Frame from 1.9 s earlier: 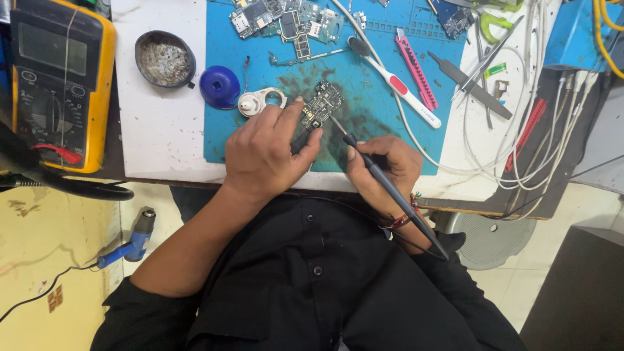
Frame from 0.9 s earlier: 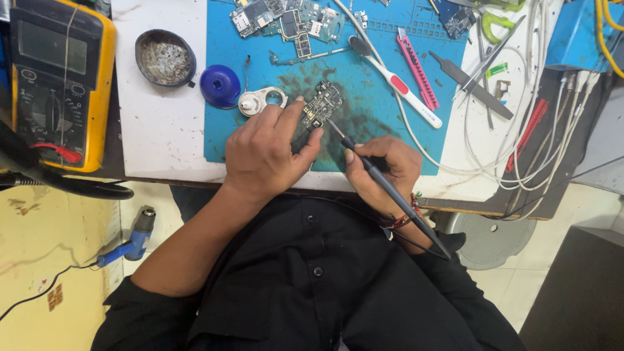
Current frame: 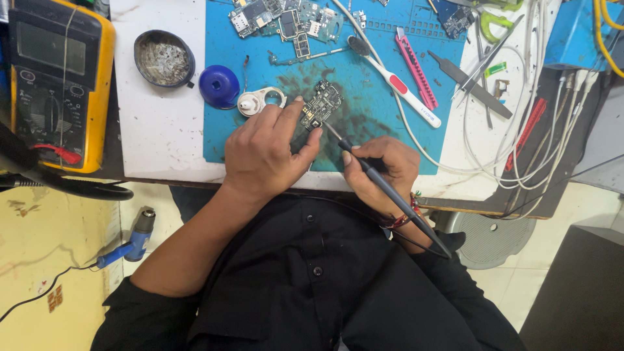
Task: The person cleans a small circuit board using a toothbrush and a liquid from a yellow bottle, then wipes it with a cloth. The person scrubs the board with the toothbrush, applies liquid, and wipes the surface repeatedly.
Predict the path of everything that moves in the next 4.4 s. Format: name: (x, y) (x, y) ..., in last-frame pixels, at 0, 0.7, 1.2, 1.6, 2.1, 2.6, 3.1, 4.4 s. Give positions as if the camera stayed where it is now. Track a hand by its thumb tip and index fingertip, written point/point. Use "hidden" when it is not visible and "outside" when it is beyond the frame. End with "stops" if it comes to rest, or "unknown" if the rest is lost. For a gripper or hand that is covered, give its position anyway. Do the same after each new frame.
small dark circuit board: (320, 105) (320, 105) (320, 105) (321, 106) (318, 119) (324, 123) (326, 112) (324, 110)
dark gray soldering iron: (385, 187) (387, 184) (387, 184) (388, 184) (405, 177) (406, 176) (393, 174) (383, 173)
left hand: (318, 132)/(301, 100) (318, 132)/(300, 100) (319, 132)/(301, 99) (318, 132)/(301, 100) (307, 145)/(317, 122) (334, 145)/(320, 88) (326, 147)/(316, 124) (319, 143)/(313, 124)
right hand: (348, 154)/(359, 152) (353, 150)/(364, 147) (352, 150)/(363, 148) (356, 148)/(367, 146) (379, 141)/(388, 141) (380, 140)/(390, 140) (356, 140)/(365, 133) (342, 135)/(350, 134)

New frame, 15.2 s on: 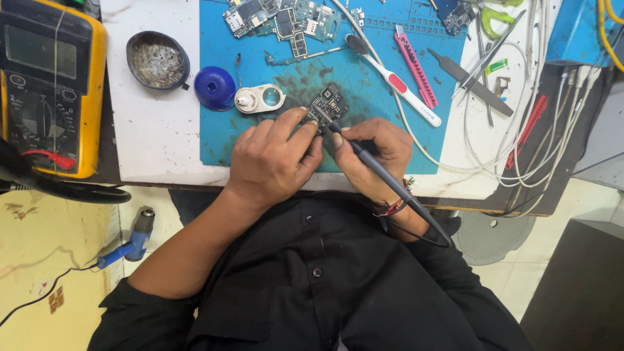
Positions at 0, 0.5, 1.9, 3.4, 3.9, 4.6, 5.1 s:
dark gray soldering iron: (383, 175) (382, 175) (384, 175) (383, 175) (385, 174) (386, 173) (395, 167)
right hand: (340, 136)/(349, 133) (339, 136)/(348, 134) (342, 137)/(349, 135) (341, 136)/(349, 134) (342, 134)/(351, 133) (344, 131)/(352, 130) (360, 127)/(369, 125)

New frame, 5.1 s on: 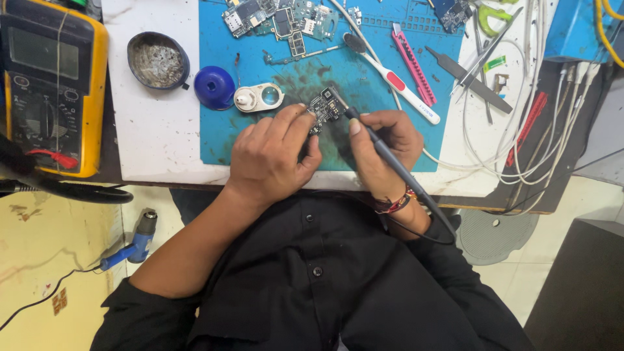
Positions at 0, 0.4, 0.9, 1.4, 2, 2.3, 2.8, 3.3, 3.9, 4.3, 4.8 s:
small dark circuit board: (321, 110) (320, 122) (322, 125) (315, 105) (314, 93) stops
dark gray soldering iron: (393, 162) (421, 169) (446, 186) (401, 180) (384, 167) stops
left hand: (315, 139)/(310, 114) (303, 135)/(313, 108) (321, 148)/(322, 103) (314, 137)/(306, 103) (306, 125)/(299, 90) stops
right hand: (358, 122)/(367, 120) (383, 127)/(390, 127) (395, 141)/(398, 141) (364, 143)/(374, 136) (341, 129)/(349, 123) stops

